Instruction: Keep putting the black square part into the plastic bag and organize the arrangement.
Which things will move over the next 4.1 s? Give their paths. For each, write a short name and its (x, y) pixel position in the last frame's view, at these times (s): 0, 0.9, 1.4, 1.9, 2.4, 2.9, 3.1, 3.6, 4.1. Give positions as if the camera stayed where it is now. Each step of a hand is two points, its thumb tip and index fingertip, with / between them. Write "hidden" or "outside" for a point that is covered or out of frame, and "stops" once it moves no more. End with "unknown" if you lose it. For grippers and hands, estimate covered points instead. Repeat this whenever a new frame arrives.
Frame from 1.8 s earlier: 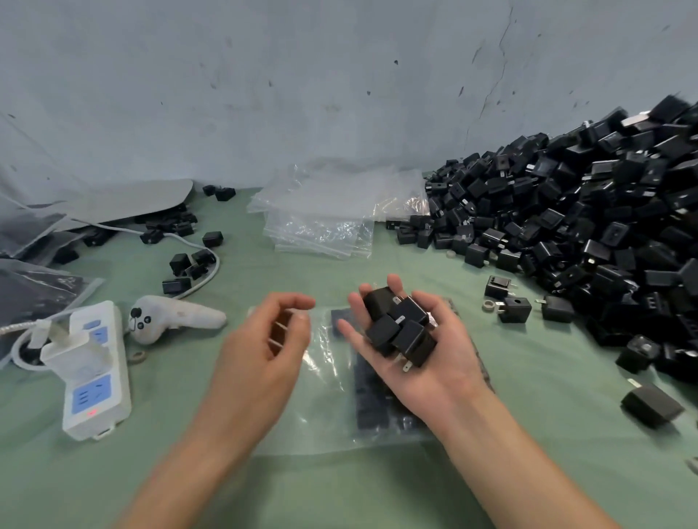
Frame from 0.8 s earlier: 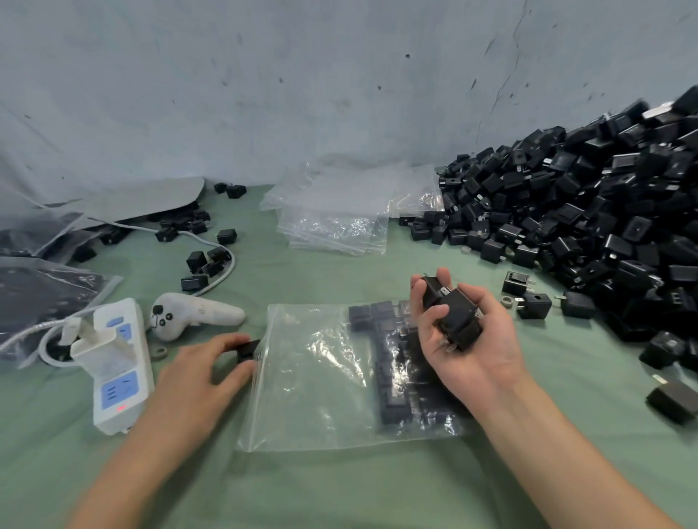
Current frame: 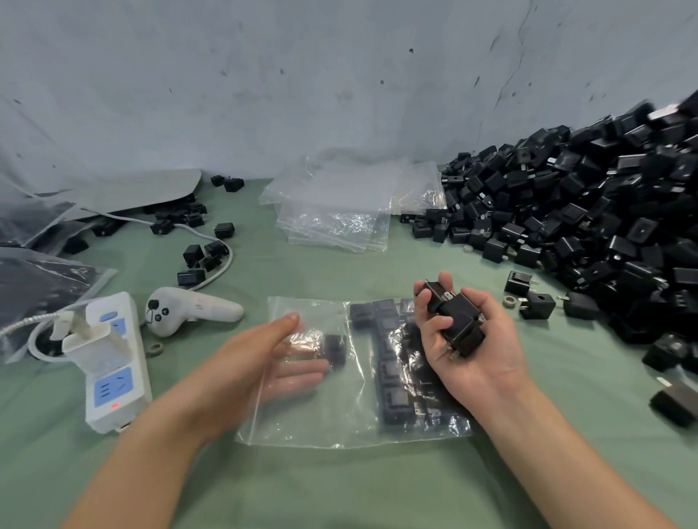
clear zip bag of adapters: (358, 373) (364, 366) (390, 377) (390, 377) (390, 377) (373, 372) (374, 373) (373, 370) (378, 365)
black plug adapter: (333, 349) (367, 327) stops
black plug adapter: (467, 338) (466, 338) (446, 339) (398, 315) (257, 356) (291, 358) (296, 358) (341, 353) (369, 349)
black plug adapter: (458, 313) (459, 314) (444, 309) (435, 316) (455, 313) (453, 315) stops
black plug adapter: (435, 294) (436, 296) (418, 294) (409, 298) (435, 295) (432, 297) stops
left hand: (301, 315)/(308, 330) (300, 314)/(302, 324) (404, 311)/(406, 310) (397, 323)/(395, 305) (252, 344)/(254, 346) (270, 331)/(293, 355) (287, 333)/(293, 341) (325, 351)/(325, 355) (336, 342)/(334, 341)
right hand: (452, 289)/(439, 270) (452, 289)/(437, 272) (436, 287)/(417, 270) (425, 291)/(412, 275) (442, 281)/(432, 270) (441, 283)/(430, 273) stops

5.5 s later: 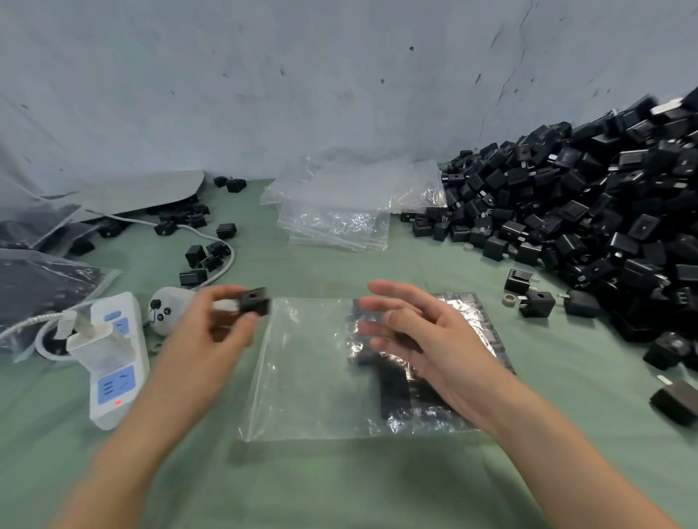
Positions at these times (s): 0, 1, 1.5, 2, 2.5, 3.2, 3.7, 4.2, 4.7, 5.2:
black plug adapter: (253, 302) (302, 366) (330, 371) (347, 373) (348, 380) (353, 385) (357, 385) (368, 375) stops
black plug adapter: hidden (421, 328) (427, 325) (427, 324) (426, 325) (425, 325) (425, 325) (432, 317) (430, 308) (349, 345)
left hand: (254, 315)/(249, 294) (297, 342)/(293, 348) (308, 356)/(311, 351) (316, 354)/(316, 362) (337, 357)/(326, 342) (321, 366)/(340, 340) (326, 354)/(321, 370) (341, 355)/(328, 369) (318, 338)/(319, 346) (345, 324)/(361, 330)
right hand: (383, 317)/(368, 290) (403, 304)/(390, 292) (410, 299)/(400, 286) (410, 298)/(401, 285) (407, 300)/(398, 287) (406, 300)/(397, 287) (408, 297)/(399, 284) (414, 291)/(406, 278) (425, 292)/(408, 274) (327, 371)/(316, 270)

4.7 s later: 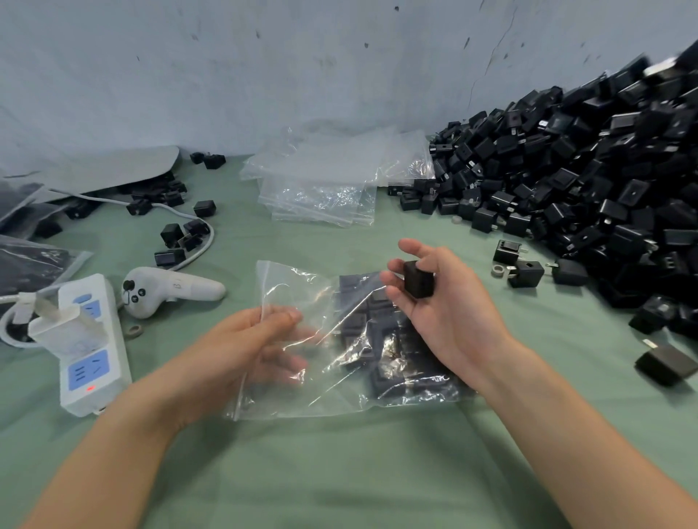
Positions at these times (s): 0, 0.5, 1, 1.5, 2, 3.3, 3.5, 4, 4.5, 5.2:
clear zip bag of adapters: (357, 340) (363, 345) (363, 345) (363, 345) (361, 343) (369, 339) (369, 339) (370, 337) (370, 337) (383, 334)
black plug adapter: (419, 279) (334, 318) (211, 321) (234, 349) (274, 384) (329, 378) (329, 378) (343, 380) (351, 386) (356, 377)
left hand: (302, 314)/(304, 323) (329, 297)/(346, 303) (192, 315)/(203, 311) (225, 346)/(230, 333) (260, 340)/(266, 353) (284, 351)/(268, 360) (289, 353)/(276, 362) (290, 377)/(280, 381) (289, 381)/(281, 387) (299, 359)/(305, 371)
right hand: (413, 263)/(396, 245) (311, 346)/(295, 239) (363, 296)/(362, 221) (385, 304)/(372, 261) (386, 297)/(369, 258) (373, 321)/(351, 303) (373, 322)/(351, 304) (373, 322)/(350, 304) (373, 321)/(349, 304) (328, 394)/(328, 352)

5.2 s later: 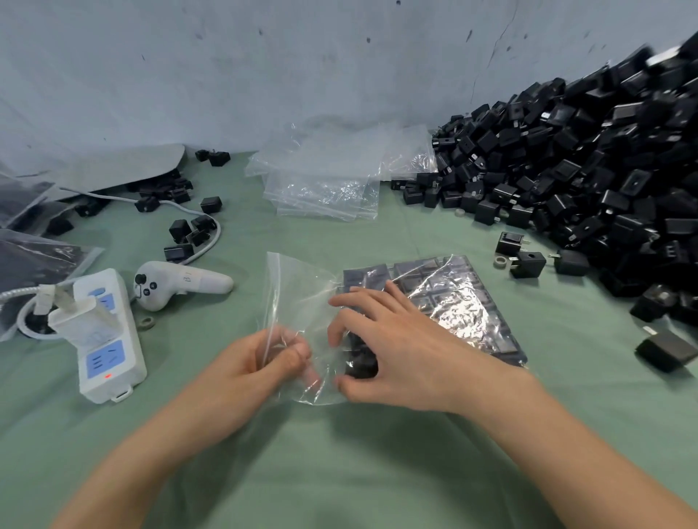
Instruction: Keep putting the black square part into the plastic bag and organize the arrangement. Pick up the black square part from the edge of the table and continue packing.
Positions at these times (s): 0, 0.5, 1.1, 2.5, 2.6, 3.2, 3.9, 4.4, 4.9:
clear zip bag of adapters: (387, 325) (387, 326) (385, 326) (296, 297) stops
black plug adapter: (361, 363) (368, 361) (376, 368) hidden hidden hidden hidden hidden hidden
bunch of black plug adapters: (189, 238) (189, 238) (189, 238) hidden hidden (212, 175) (267, 239) (245, 235) (258, 215)
small black part with green circuit board: hidden hidden hidden hidden hidden hidden hidden (140, 171) (97, 221)
left hand: (307, 346)/(312, 358) (296, 343)/(301, 357) (296, 340)/(298, 356) (210, 214)/(196, 217) (205, 214)/(194, 219) (206, 137)/(230, 136) (237, 168)/(286, 183) (119, 146)/(127, 165) (258, 154)/(255, 164)
right hand: (335, 380)/(334, 340) (330, 365)/(342, 370) (367, 386)/(349, 364) (257, 222)/(256, 207) (260, 222)/(257, 207) (254, 173)/(241, 174) (291, 218)/(257, 217) (241, 217)/(237, 221) (251, 171)/(231, 168)

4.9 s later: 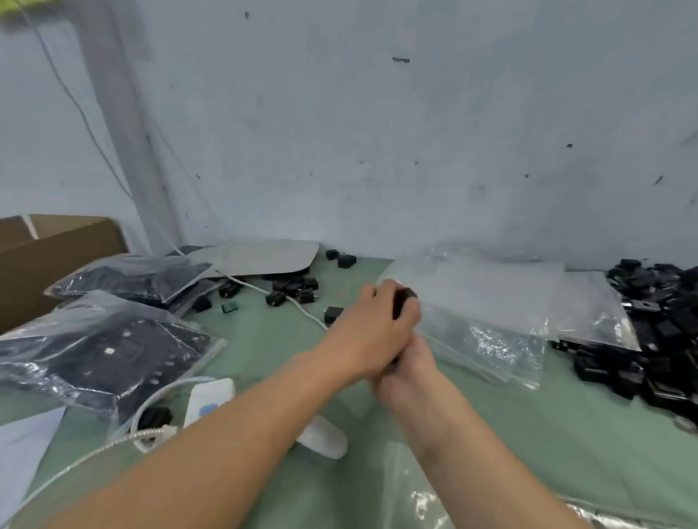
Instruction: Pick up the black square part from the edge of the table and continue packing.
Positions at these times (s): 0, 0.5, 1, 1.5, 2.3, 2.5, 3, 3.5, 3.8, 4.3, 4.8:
clear zip bag of adapters: (420, 496) (420, 496) (420, 496) (420, 496) (420, 496) (420, 496) (420, 496) outside outside outside outside
bunch of black plug adapters: (395, 364) (398, 334) (396, 335) (398, 336) (565, 474) outside outside outside outside outside outside
black plug adapter: (333, 315) (333, 315) (333, 315) (358, 316) (592, 431) outside outside (398, 528) outside outside outside
left hand: (413, 297)/(403, 301) (336, 294)/(322, 282) (294, 302)/(273, 289) (366, 309)/(349, 305) (636, 440)/(605, 384) outside (329, 483)/(326, 486) outside/(394, 491) outside (394, 527)/outside outside
right hand: (396, 309)/(378, 305) (396, 312)/(394, 318) (396, 312)/(391, 315) (407, 314)/(392, 314) (567, 377)/(544, 375) (635, 465)/(602, 439) outside outside outside outside outside

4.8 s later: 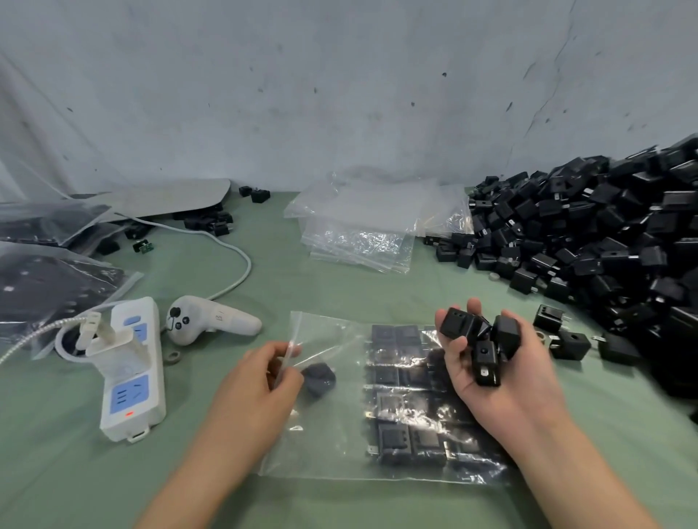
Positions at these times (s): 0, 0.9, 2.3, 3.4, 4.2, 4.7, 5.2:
bunch of black plug adapters: (479, 341) (478, 345) (468, 341) (481, 347) (464, 347) stops
black plug adapter: (317, 380) (354, 343) stops
black plug adapter: (457, 324) (455, 327) (444, 326) (244, 370) (310, 370) (339, 370) (355, 361)
left hand: (292, 370)/(306, 356) (330, 350)/(334, 352) (295, 300)/(292, 288) (234, 342)/(238, 355) (291, 347)/(304, 363) (325, 362)/(327, 373) (324, 346)/(328, 354)
right hand: (492, 308)/(467, 302) (492, 308)/(467, 303) (483, 303)/(455, 299) (482, 311)/(460, 302) (469, 310)/(441, 302) stops

